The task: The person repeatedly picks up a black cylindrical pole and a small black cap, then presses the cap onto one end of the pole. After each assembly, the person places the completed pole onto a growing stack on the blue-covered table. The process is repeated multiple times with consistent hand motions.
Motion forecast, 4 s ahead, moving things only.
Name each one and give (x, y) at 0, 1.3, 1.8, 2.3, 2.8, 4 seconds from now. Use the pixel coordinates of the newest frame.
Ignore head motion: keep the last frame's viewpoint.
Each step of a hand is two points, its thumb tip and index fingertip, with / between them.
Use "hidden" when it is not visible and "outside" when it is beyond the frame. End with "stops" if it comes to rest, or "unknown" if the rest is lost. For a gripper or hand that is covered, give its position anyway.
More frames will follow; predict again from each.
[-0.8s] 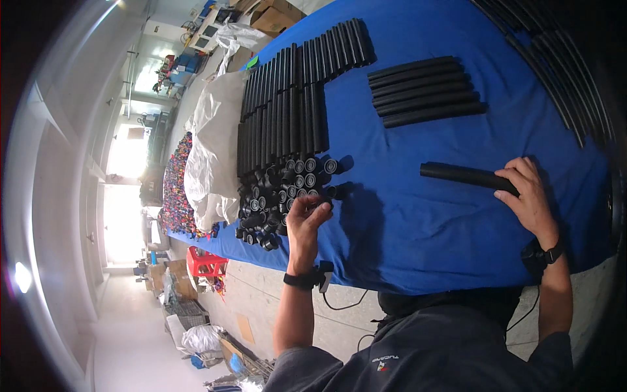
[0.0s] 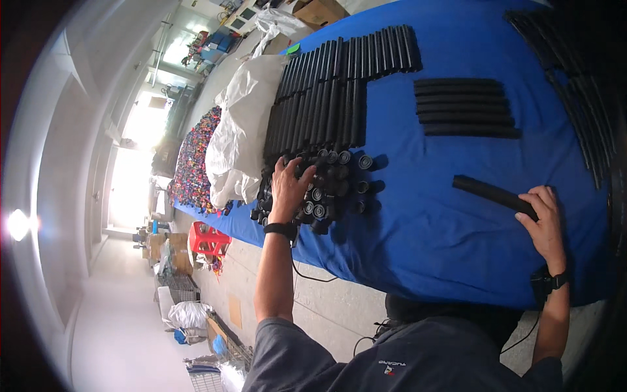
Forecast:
small black cap: hidden (334, 207) (327, 219) (345, 236) hidden (348, 232)
left hand: (311, 169)/(296, 158) (331, 210)/(341, 203) (324, 226)/(326, 216) (354, 240)/(342, 226) (355, 217)/(351, 205) (335, 202)/(327, 198)

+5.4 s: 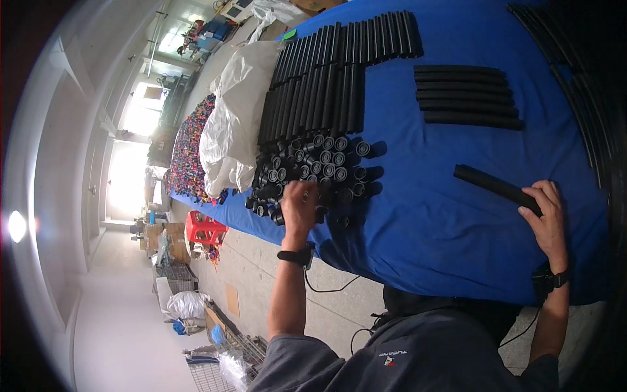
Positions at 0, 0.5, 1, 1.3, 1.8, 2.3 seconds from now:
left hand: (313, 189)/(312, 185) (309, 159)/(304, 159) (308, 156)/(305, 155) (307, 149)/(300, 151) (310, 149)/(302, 145) (311, 146)/(301, 141)

